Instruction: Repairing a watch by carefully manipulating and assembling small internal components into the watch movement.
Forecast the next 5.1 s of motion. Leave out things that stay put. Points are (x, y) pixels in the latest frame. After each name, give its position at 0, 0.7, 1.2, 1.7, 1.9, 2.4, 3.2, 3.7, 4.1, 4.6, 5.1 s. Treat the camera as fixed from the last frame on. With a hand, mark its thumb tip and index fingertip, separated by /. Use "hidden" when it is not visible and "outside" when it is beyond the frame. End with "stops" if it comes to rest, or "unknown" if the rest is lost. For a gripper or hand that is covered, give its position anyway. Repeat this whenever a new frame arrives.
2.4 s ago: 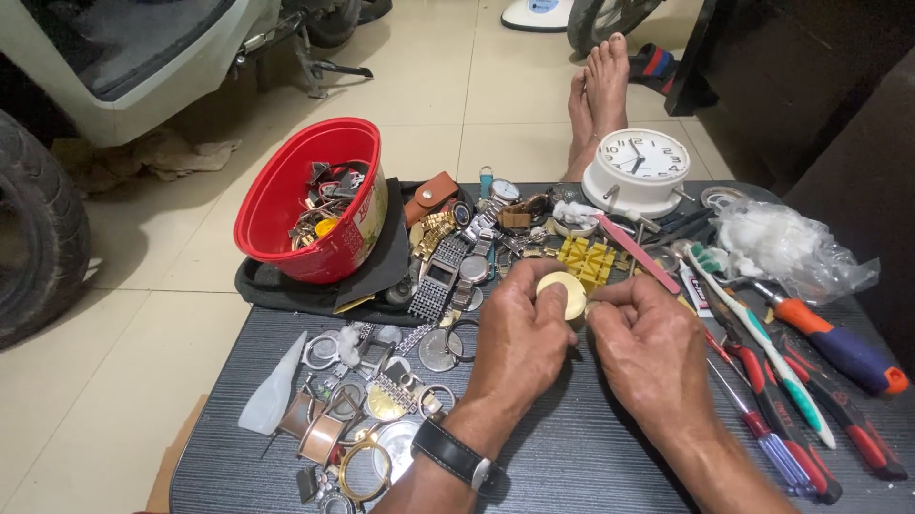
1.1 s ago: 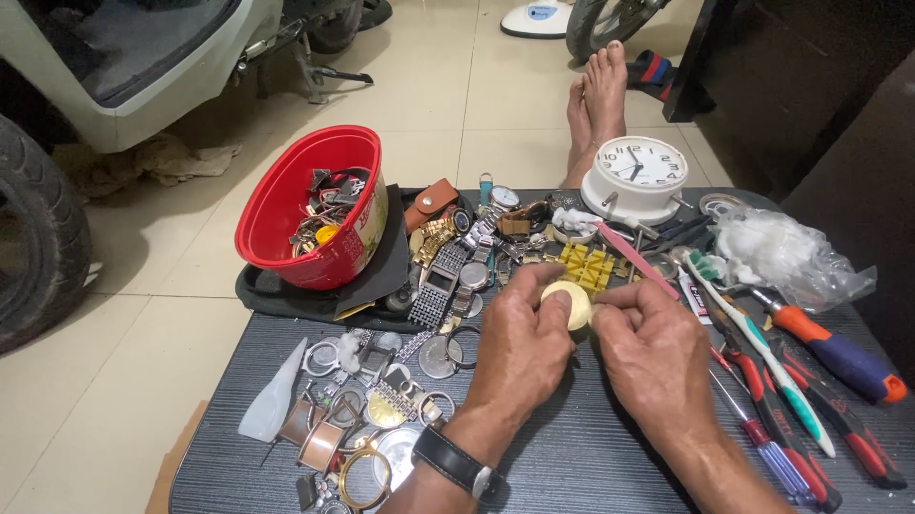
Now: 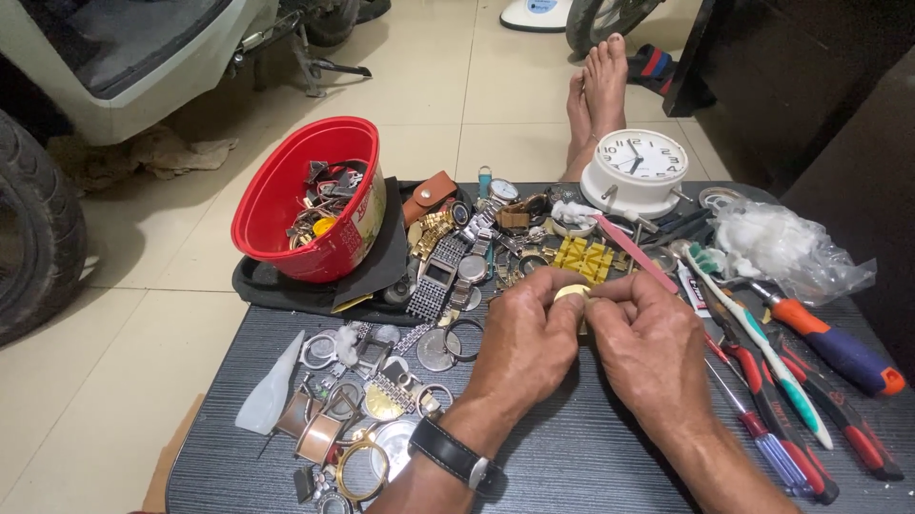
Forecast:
left hand: (572, 304)/(582, 286) (571, 300)/(573, 278) (562, 291)/(564, 272) (577, 304)/(584, 293) (566, 293)/(568, 275) (565, 295)/(563, 269) (557, 292)/(563, 273) (571, 298)/(579, 292) (573, 298)/(583, 288) (561, 288)/(567, 274) (564, 298)/(559, 262)

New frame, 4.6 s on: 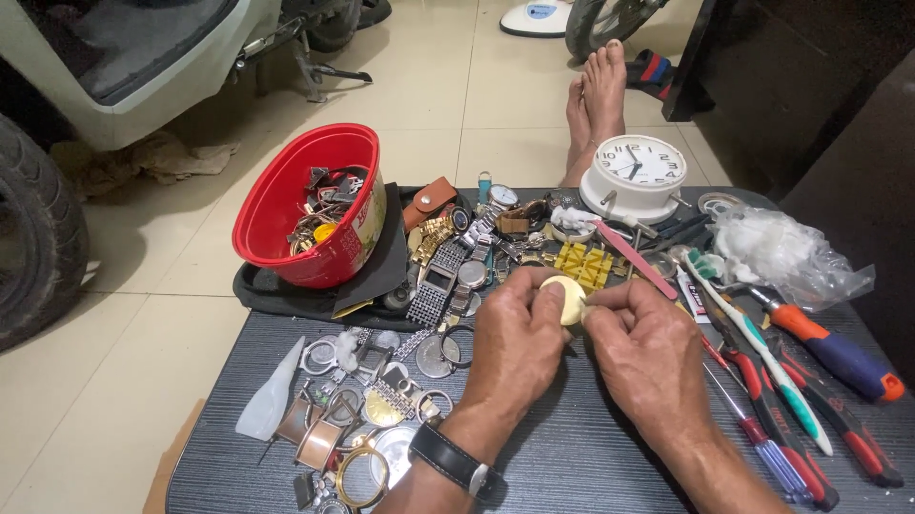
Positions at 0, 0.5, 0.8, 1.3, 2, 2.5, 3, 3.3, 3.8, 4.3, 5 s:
left hand: (559, 293)/(564, 279) (562, 303)/(556, 267) (570, 310)/(575, 288) (562, 307)/(569, 281) (575, 312)/(589, 299) (573, 311)/(578, 290) (572, 309)/(577, 286) (567, 306)/(573, 280) (552, 298)/(550, 272) (559, 302)/(559, 279) (553, 299)/(560, 271)

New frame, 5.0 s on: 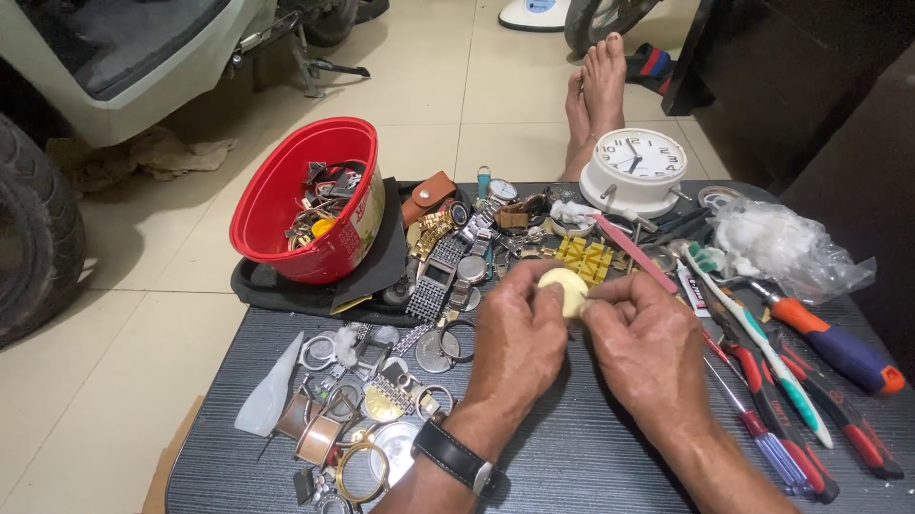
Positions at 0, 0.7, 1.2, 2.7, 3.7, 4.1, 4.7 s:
round gold watch dial: (563, 291) (570, 302) (571, 300) (573, 292) (572, 293) (582, 300) (581, 299)
left hand: (555, 295)/(562, 266) (559, 295)/(556, 258) (558, 295)/(553, 256) (558, 295)/(560, 282) (564, 296)/(564, 274) (578, 305)/(589, 298) (574, 302)/(580, 290)

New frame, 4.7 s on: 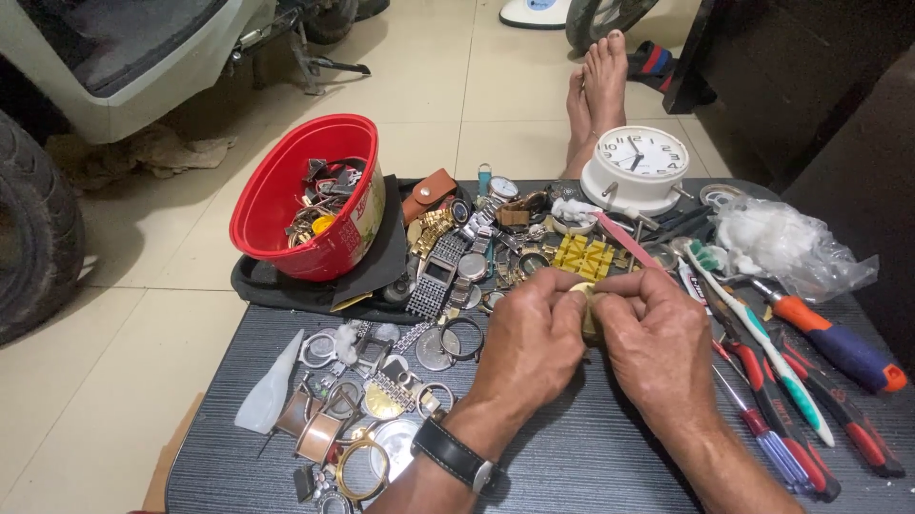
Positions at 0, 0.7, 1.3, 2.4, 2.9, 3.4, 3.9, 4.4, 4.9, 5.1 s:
round gold watch dial: (583, 297) (570, 289) (573, 291) (574, 293) (575, 295) (578, 295) (569, 280) (577, 285) (570, 284) (581, 292)
left hand: (576, 300)/(582, 288) (562, 287)/(563, 267) (563, 287)/(563, 270) (564, 289)/(566, 273) (566, 293)/(571, 275) (567, 289)/(573, 275) (567, 298)/(559, 256) (573, 298)/(582, 279) (565, 288)/(573, 276) (580, 296)/(590, 311)

